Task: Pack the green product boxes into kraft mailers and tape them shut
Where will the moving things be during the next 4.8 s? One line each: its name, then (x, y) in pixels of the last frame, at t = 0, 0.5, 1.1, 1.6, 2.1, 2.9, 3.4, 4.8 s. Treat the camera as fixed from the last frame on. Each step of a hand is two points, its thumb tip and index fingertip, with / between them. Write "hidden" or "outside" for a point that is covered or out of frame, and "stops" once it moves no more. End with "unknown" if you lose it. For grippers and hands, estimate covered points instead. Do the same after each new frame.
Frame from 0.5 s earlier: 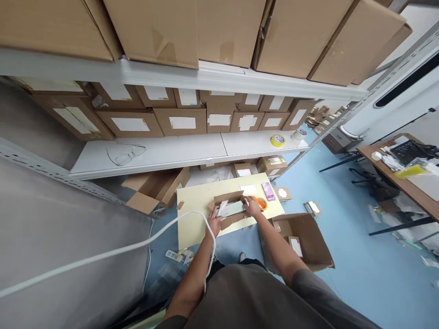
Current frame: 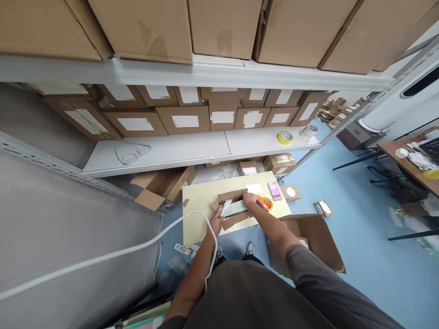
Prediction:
orange and blue tape dispenser: (264, 203) (264, 203) (264, 203) (264, 203) (264, 203) (261, 201) (249, 201) (241, 204)

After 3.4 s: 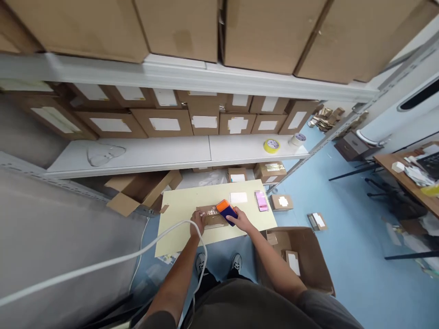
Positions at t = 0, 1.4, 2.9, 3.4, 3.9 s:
kraft mailer box: (212, 217) (212, 220) (212, 216) (210, 215) (192, 218)
orange and blue tape dispenser: (228, 212) (218, 215) (224, 211) (242, 210) (192, 214)
left hand: (205, 214)/(204, 213) (208, 211)/(208, 213) (200, 212)/(199, 212) (195, 212)/(197, 215) (177, 210)/(182, 214)
right hand: (228, 216)/(230, 213) (217, 218)/(225, 216) (221, 214)/(228, 211) (237, 213)/(246, 211) (187, 218)/(199, 210)

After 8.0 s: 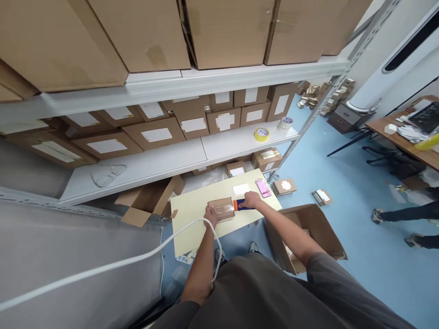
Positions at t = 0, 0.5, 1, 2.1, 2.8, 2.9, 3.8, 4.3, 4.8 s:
kraft mailer box: (221, 210) (221, 209) (221, 210) (216, 198) (219, 203) stops
orange and blue tape dispenser: (243, 205) (244, 209) hidden (252, 205) stops
white shipping label: (241, 189) (241, 189) (241, 189) (241, 189) (240, 189) (241, 189) (241, 185) (226, 187) (221, 189)
left hand: (212, 206)/(211, 206) (212, 206)/(212, 206) (212, 206)/(211, 207) (212, 213)/(211, 210) (212, 215)/(207, 214) (216, 202)/(212, 199) (238, 182)/(235, 185) (222, 183)/(220, 186) (217, 188)/(216, 192)

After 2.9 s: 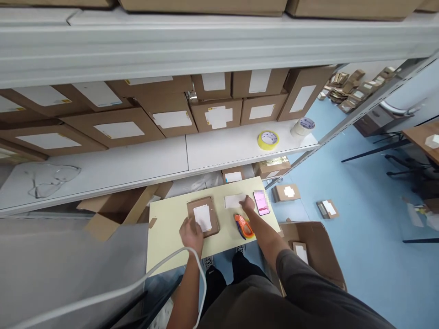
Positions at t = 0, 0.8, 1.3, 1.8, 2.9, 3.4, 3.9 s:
white shipping label: (235, 200) (233, 204) (212, 210) (205, 212) (192, 210) (197, 226) (225, 220)
white label sheet: hidden (244, 200) (234, 207) (237, 200) stops
left hand: (199, 223)/(195, 217) (228, 203)/(223, 207) (203, 209)/(203, 209) (198, 213)/(197, 214) (199, 221)/(194, 221) (209, 228)/(207, 222) (228, 220)/(228, 218)
right hand: (240, 202)/(244, 198) (243, 208)/(243, 194) (226, 204)/(229, 205) (231, 198)/(235, 198) (204, 224)/(207, 225) (205, 226)/(206, 226) (230, 218)/(231, 219)

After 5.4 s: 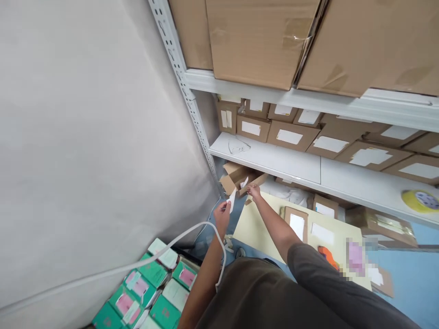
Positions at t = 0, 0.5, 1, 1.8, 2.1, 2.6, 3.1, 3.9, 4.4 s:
kraft mailer box: (294, 226) (294, 226) (294, 226) (294, 226) (294, 226) (284, 216) (281, 213) outside outside
white shipping label: (231, 200) (283, 207) (304, 222) (295, 224) (294, 220) (281, 216) hidden hidden hidden
left hand: (230, 201)/(232, 205) (286, 220)/(281, 205) (303, 227)/(297, 233) unknown
right hand: (245, 182)/(249, 186) (287, 214)/(287, 220) (307, 229)/(307, 234) (302, 236)/(304, 230) (299, 235)/(298, 221) (297, 231)/(299, 226) (283, 227)/(282, 219) outside outside

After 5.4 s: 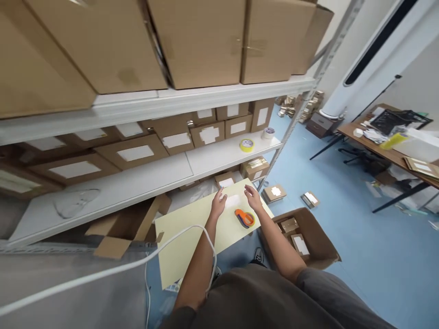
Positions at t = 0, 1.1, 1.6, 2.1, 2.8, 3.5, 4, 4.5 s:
orange and blue tape dispenser: (244, 218) (245, 217) (238, 208) (233, 208) (225, 217) (232, 222) (231, 219) (234, 211)
left hand: (227, 193)/(224, 187) (234, 233)/(232, 231) (224, 216)/(223, 212) (222, 219)/(224, 214) (216, 229)/(214, 220) (218, 222)/(217, 220) (218, 221)/(220, 221) (207, 220)/(210, 220)
right hand: (244, 190)/(243, 186) (243, 224)/(244, 219) (241, 218)/(242, 210) (236, 220)/(239, 213) (229, 228)/(229, 219) (237, 234)/(233, 220) (232, 229)/(234, 216) (235, 221)/(237, 210)

